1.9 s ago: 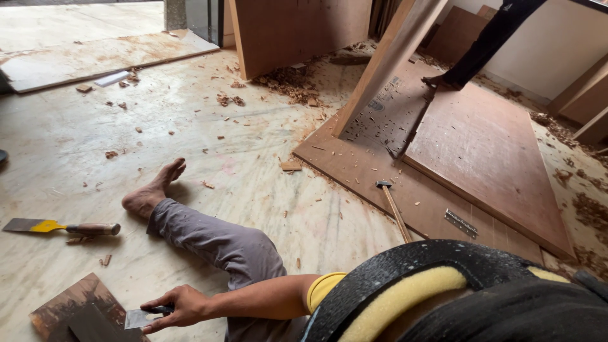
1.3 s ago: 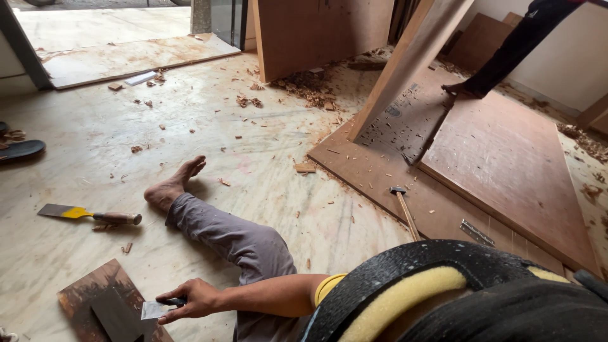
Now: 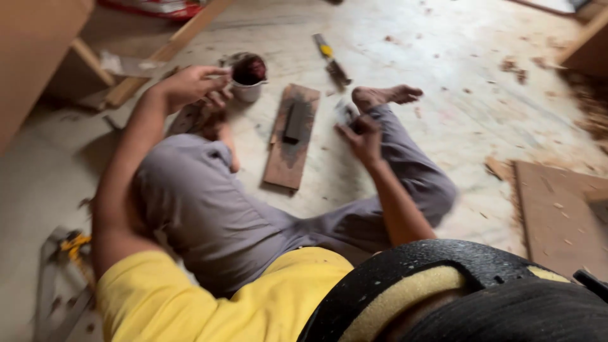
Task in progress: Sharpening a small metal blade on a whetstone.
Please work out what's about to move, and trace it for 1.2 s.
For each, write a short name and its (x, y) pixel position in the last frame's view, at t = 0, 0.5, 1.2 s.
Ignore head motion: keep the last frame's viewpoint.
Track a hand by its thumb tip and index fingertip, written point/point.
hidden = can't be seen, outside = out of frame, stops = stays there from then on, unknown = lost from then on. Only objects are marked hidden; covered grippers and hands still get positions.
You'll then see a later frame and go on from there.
small metal plane blade: (349, 116) (328, 82) (338, 118)
left hand: (228, 80)/(230, 72) (218, 94)/(223, 85) (290, 169)/(277, 146)
right hand: (339, 126)/(354, 131) (317, 91)/(325, 70) (333, 123)/(342, 110)

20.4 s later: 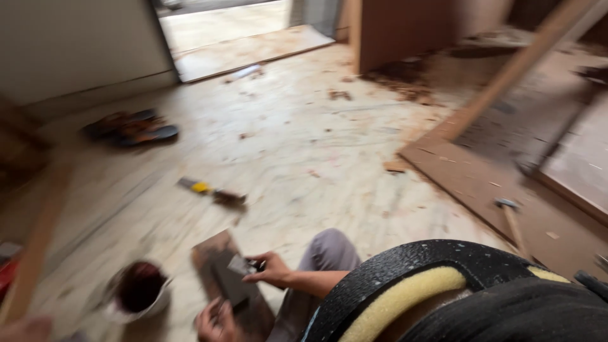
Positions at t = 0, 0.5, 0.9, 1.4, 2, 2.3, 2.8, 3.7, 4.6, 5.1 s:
small metal plane blade: (244, 266) (238, 286) (235, 289) (235, 285) (237, 285) (237, 287) (238, 293) (238, 294) (241, 294) (247, 285)
left hand: (227, 303)/(219, 300) (236, 292)/(215, 288) (230, 294)/(208, 290) (227, 297)/(208, 291) (222, 297)/(207, 293) (228, 297)/(206, 294) (229, 296)/(206, 295) (217, 297)/(201, 296) unknown
right hand: (245, 280)/(244, 258) (247, 302)/(231, 275) (246, 305)/(227, 277) (250, 288)/(231, 268) (252, 291)/(230, 272) (253, 291)/(230, 274) (254, 297)/(228, 283) (254, 298)/(227, 285) (257, 299)/(233, 287) (255, 295)/(238, 281)

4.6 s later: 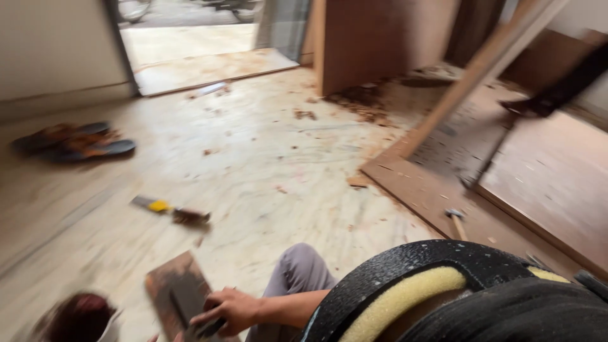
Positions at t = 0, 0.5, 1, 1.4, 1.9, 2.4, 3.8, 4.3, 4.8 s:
small metal plane blade: (202, 328) (208, 316) (204, 331) (191, 338) outside outside hidden hidden (205, 337)
right hand: (221, 330)/(192, 322) (218, 326)/(198, 314) (220, 332)/(191, 322) (208, 339)/(180, 329) outside/(175, 337) outside/(173, 332) (229, 328)/(223, 332) (224, 328)/(218, 331) (226, 337)/(195, 327)

